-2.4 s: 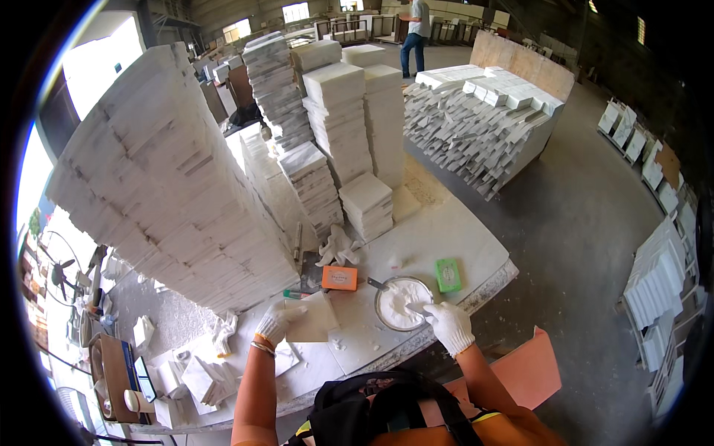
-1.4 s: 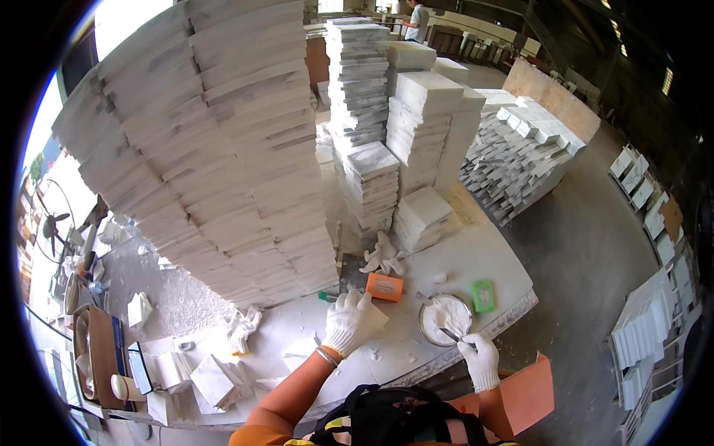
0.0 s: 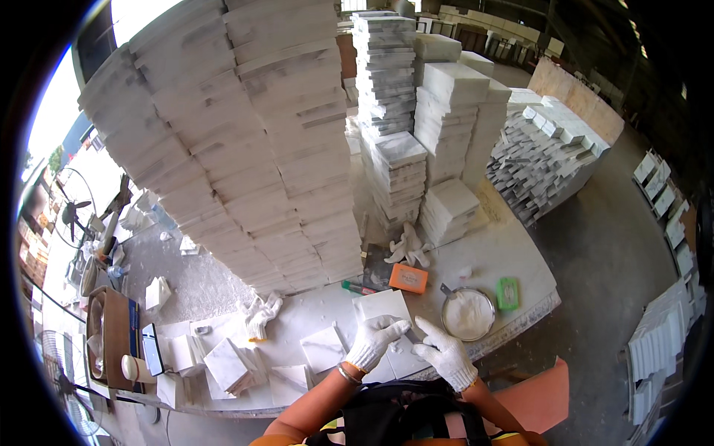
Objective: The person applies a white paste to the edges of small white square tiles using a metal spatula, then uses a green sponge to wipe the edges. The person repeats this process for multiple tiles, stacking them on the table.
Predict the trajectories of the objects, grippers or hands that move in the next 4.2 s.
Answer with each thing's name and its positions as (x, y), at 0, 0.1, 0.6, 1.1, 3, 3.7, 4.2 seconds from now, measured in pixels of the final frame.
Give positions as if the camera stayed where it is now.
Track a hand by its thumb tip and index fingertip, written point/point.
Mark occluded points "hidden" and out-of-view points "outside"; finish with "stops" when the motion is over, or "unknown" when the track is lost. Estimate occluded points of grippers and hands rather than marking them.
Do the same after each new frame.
flat metal spatula blade: (413, 336) (416, 336) (420, 340) (447, 319) (394, 325) (410, 318) (406, 323)
left hand: (405, 326)/(408, 326) (410, 324)/(413, 326) (403, 326)/(401, 326) (395, 339)/(386, 298) stops
right hand: (417, 352)/(420, 321) (419, 350)/(424, 321) (430, 356)/(431, 332) (457, 333)/(454, 318) (404, 332)/(400, 320) (420, 324)/(414, 312) (414, 330)/(409, 318)

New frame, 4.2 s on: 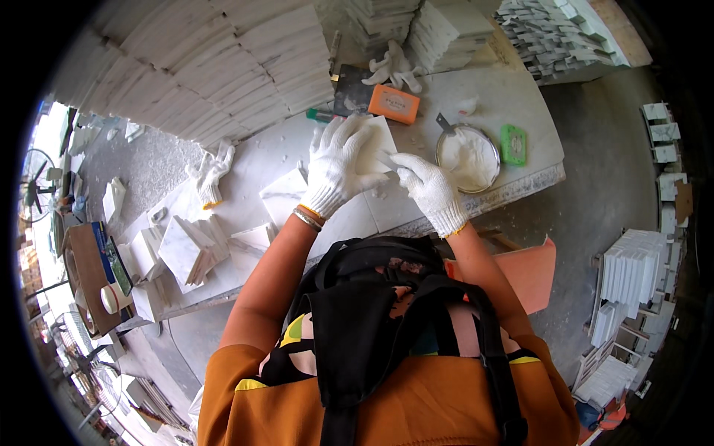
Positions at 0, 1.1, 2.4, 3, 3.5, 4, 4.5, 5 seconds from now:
small white square tile: (368, 148) (368, 147) (352, 149) stops
left hand: (380, 180)/(366, 129) (379, 178)/(366, 129) (364, 176)/(351, 141) stops

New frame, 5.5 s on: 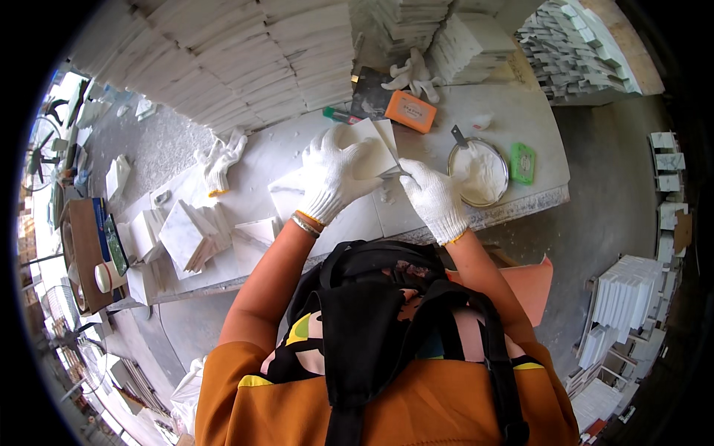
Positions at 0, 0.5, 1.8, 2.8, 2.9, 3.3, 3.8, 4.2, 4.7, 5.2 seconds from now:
small white square tile: (364, 152) (366, 151) (366, 146) (366, 135) (362, 132) (382, 145) (378, 140) stops
flat metal spatula blade: (398, 166) (411, 158) (404, 142) (434, 160) (434, 160) (446, 158) (452, 155) (451, 158) (419, 130) (388, 136)
left hand: (374, 178)/(367, 143) (373, 178)/(368, 142) (362, 172)/(360, 140) (363, 141)/(359, 121) (361, 137)/(357, 118) (383, 150)/(383, 130) (378, 143)/(373, 128) (374, 144)/(374, 131) stops
right hand: (403, 178)/(405, 163) (418, 174)/(419, 157) (416, 155)/(408, 152) (439, 176)/(434, 159) (439, 175)/(434, 159) (449, 175)/(445, 159) (454, 170)/(450, 172) (452, 172)/(446, 169) (435, 143)/(425, 125) (410, 134)/(397, 125)

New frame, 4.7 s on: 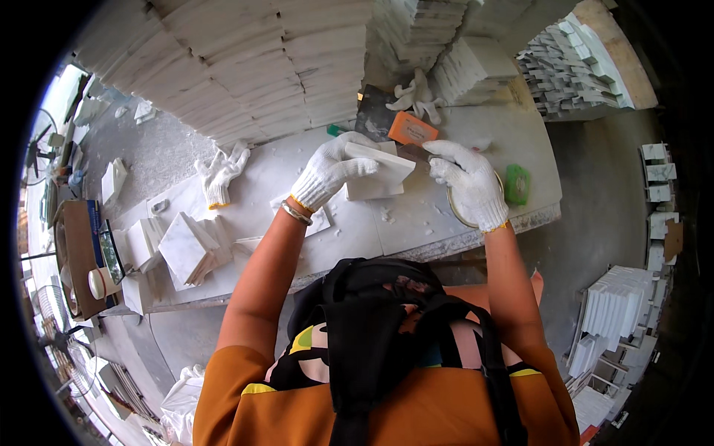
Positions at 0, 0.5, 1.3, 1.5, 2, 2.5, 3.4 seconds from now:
flat metal spatula blade: (422, 153) (393, 159) (398, 163) (400, 162) (395, 158) (408, 159) (393, 166)
right hand: (437, 167)/(428, 148) (414, 158)/(401, 148) (417, 161)/(404, 153) (423, 162)/(409, 152) (419, 165)/(408, 151) (424, 172)/(418, 155) (406, 180)/(401, 160)

